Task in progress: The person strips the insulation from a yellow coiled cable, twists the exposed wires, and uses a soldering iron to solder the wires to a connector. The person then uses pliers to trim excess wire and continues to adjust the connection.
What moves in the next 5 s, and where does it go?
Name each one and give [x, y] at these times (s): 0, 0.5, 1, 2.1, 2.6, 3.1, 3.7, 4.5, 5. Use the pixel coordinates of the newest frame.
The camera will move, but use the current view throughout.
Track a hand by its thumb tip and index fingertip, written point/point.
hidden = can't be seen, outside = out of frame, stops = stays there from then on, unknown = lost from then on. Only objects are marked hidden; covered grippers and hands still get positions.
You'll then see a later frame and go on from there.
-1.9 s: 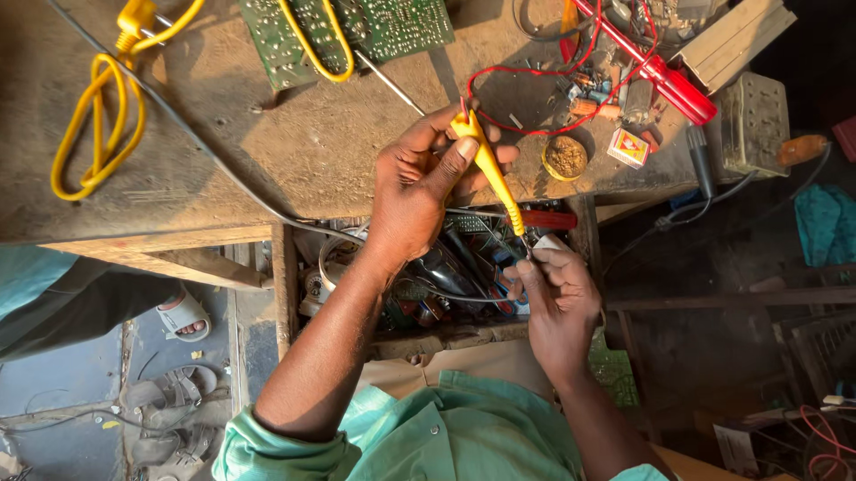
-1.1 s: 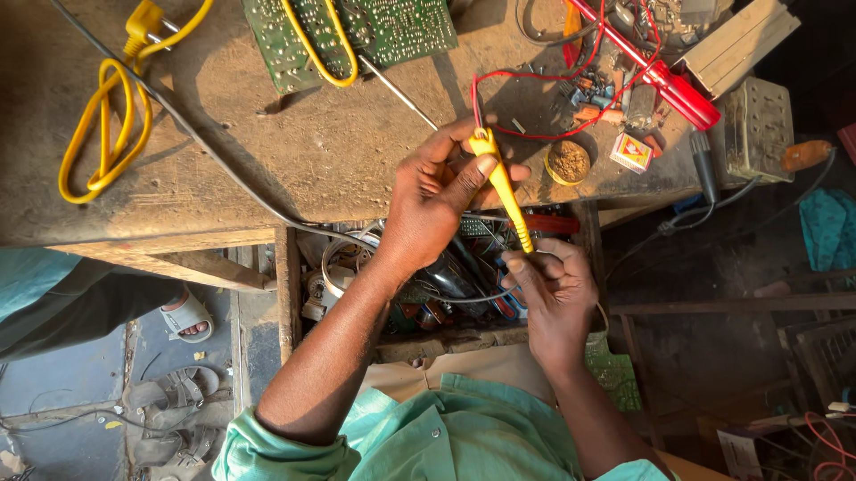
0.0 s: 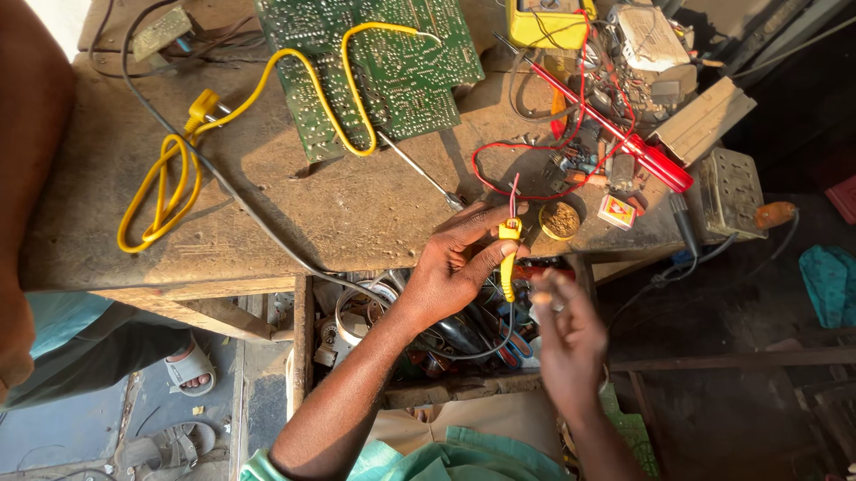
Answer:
yellow plastic handle with cable: [508, 257] [507, 282] [479, 297] hidden [514, 297] [522, 329] [533, 354] [539, 351] [529, 346]
left hand: [513, 250]/[523, 210] [523, 266]/[539, 234] [509, 246]/[516, 244] [494, 246]/[501, 258] [500, 302]/[521, 291] [520, 345]/[537, 315] [537, 375]/[552, 328] [531, 357]/[563, 331] [540, 352]/[554, 335]
right hand: [540, 298]/[545, 275] [537, 224]/[538, 213] [536, 232]/[539, 220] [522, 229]/[525, 225] [557, 299]/[564, 301] [563, 353]/[574, 351] [580, 371]/[598, 372] [584, 341]/[592, 326] [568, 338]/[580, 333]

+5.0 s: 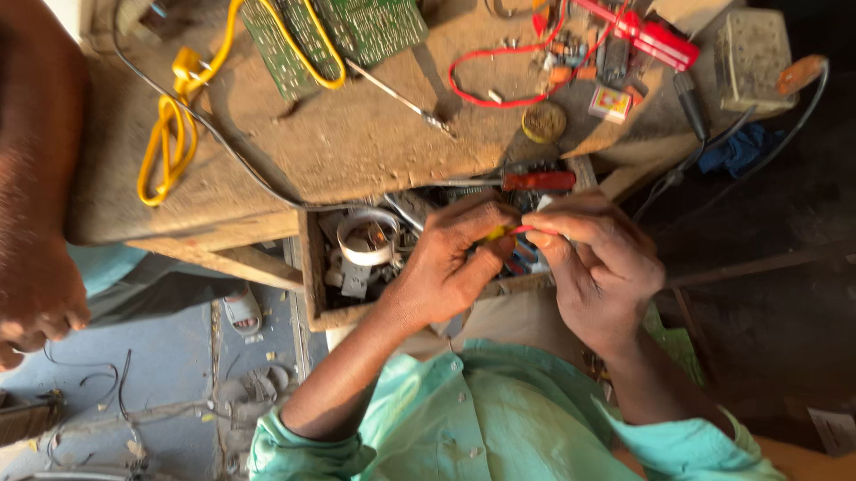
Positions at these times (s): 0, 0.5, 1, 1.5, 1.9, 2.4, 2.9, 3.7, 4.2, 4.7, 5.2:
yellow plastic handle with cable: [496, 235] [496, 218] [498, 220] [497, 209] [498, 218] [478, 215] [489, 214] [444, 235] [476, 247] [509, 273] [542, 280]
small green screwdriver: hidden hidden hidden hidden hidden hidden hidden hidden hidden [630, 220] [636, 273]
left hand: [510, 241]/[522, 224] [494, 222]/[507, 217] [494, 221]/[505, 210] [496, 217]/[504, 198] [507, 214]/[514, 199] [461, 185]/[470, 174] [458, 201]/[457, 195] [426, 205]/[420, 208] [447, 241]/[461, 237] [494, 261]/[515, 252] [543, 269]/[553, 262]
right hand: [535, 223]/[542, 214] [516, 212]/[524, 210] [531, 204]/[532, 200] [522, 197]/[523, 192] [522, 184]/[526, 174] [505, 231]/[495, 211] [502, 238]/[519, 218] [641, 178]/[607, 134] [514, 236]/[517, 218] [622, 227]/[637, 213] [609, 268]/[644, 255]

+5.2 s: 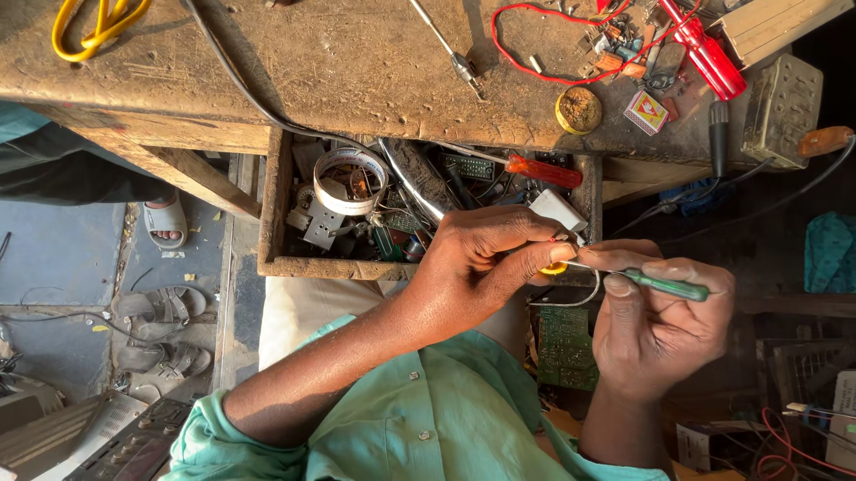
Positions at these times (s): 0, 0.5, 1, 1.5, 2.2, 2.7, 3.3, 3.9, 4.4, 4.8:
yellow plastic handle with cable: [551, 265] [541, 264] [538, 264] [533, 272] [530, 263] [270, 205] [324, 230] [415, 177] [412, 188] [414, 185]
small green screwdriver: [645, 279] [635, 279] [623, 272] [617, 268] [607, 256] [504, 204] hidden hidden hidden hidden
wire stripper with blue and red handles: [500, 233] [500, 233] [500, 233] [500, 233] [500, 233] [500, 233] [500, 233] [500, 233] [498, 227] [533, 240]
left hand: [557, 254]/[566, 249] [552, 247]/[562, 242] [552, 248]/[558, 236] [550, 244]/[554, 234] [540, 213]/[547, 217] [226, 61]/[255, 82] [441, 164]/[441, 146] [464, 168]/[462, 159] [455, 183]/[451, 173] [453, 184]/[452, 175]
right hand: [618, 268]/[659, 263] [610, 262]/[648, 264] [598, 264]/[633, 263] [586, 260]/[621, 255] [592, 251]/[622, 244] [516, 215]/[514, 192] [523, 203]/[535, 180] [499, 218]/[505, 190] [502, 235]/[505, 218] [535, 251]/[528, 231]

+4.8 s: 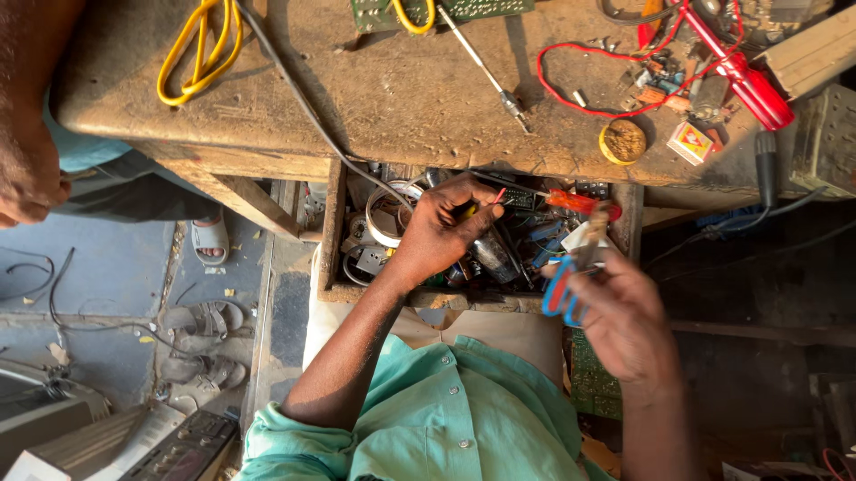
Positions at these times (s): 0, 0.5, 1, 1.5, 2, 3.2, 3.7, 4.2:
yellow plastic handle with cable: [461, 214] [457, 227] [476, 247] [479, 249] [478, 251] [448, 255] [442, 242] [462, 229]
wire stripper with blue and red handles: [575, 267] [581, 255] [563, 256] [557, 257] [549, 251] [542, 259] [585, 256] [576, 265]
left hand: [499, 214]/[498, 205] [509, 219]/[507, 203] [532, 240]/[534, 223] [534, 243]/[536, 228] [533, 241]/[535, 225] [540, 272]/[511, 248] [518, 234]/[486, 225] [501, 227]/[503, 217]
right hand: [580, 279]/[573, 259] [546, 280]/[552, 251] [552, 249]/[566, 222] [546, 245]/[558, 235] [540, 247]/[555, 242] [537, 256]/[535, 250] [576, 244]/[563, 243] [559, 275]/[555, 251]

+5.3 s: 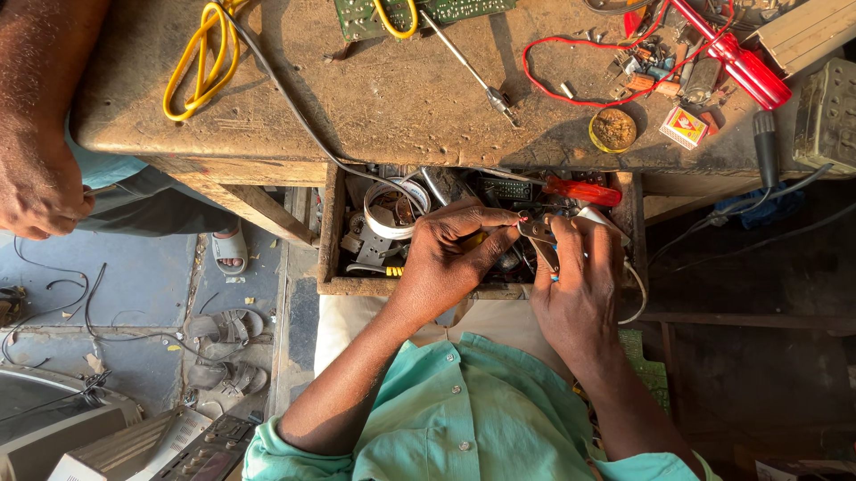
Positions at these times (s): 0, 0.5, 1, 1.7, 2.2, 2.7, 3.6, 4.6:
yellow plastic handle with cable: [465, 242] [464, 239] [432, 255] [426, 244] [422, 237] [424, 218] [433, 221] [415, 238]
wire stripper with blue and red handles: [543, 244] [541, 243] [526, 246] [507, 250] [581, 215] [518, 235] stops
round yellow flux tin: [613, 130] [613, 130] [613, 130] [613, 130] [613, 130] [613, 130] [522, 191] [490, 200]
left hand: [513, 236]/[518, 219] [514, 232]/[516, 215] [482, 235]/[491, 211] [518, 264]/[495, 256] [513, 231]/[477, 220] [461, 212]/[464, 200] [476, 213]/[473, 204] [481, 221]/[478, 206]
right hand: [541, 248]/[554, 215] [540, 244]/[550, 225] [532, 253]/[530, 246] [517, 271]/[533, 254] [561, 237]/[563, 235] [671, 202]/[718, 170] [512, 211]/[546, 171] [500, 224]/[507, 189]

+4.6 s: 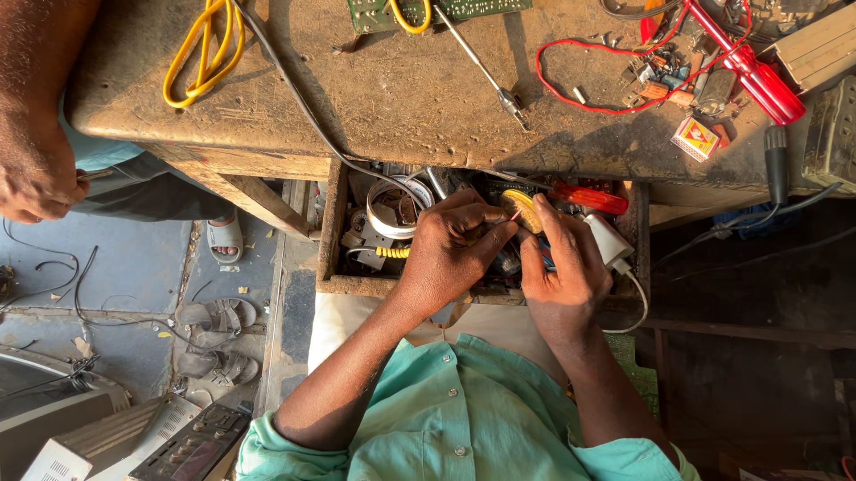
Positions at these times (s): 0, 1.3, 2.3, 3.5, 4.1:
yellow plastic handle with cable: [441, 243] [414, 229] [401, 237] [398, 237] [393, 239]
round yellow flux tin: [523, 210] [647, 146] [639, 140] stops
left hand: [511, 230]/[508, 214] [486, 215]/[479, 207] [485, 228]/[481, 211] [477, 224]/[476, 208] [475, 223]/[474, 210]
right hand: [529, 234]/[541, 200] [624, 159]/[678, 134] [549, 252]/[670, 213] [621, 105]/[615, 97] [772, 189]/[824, 171]

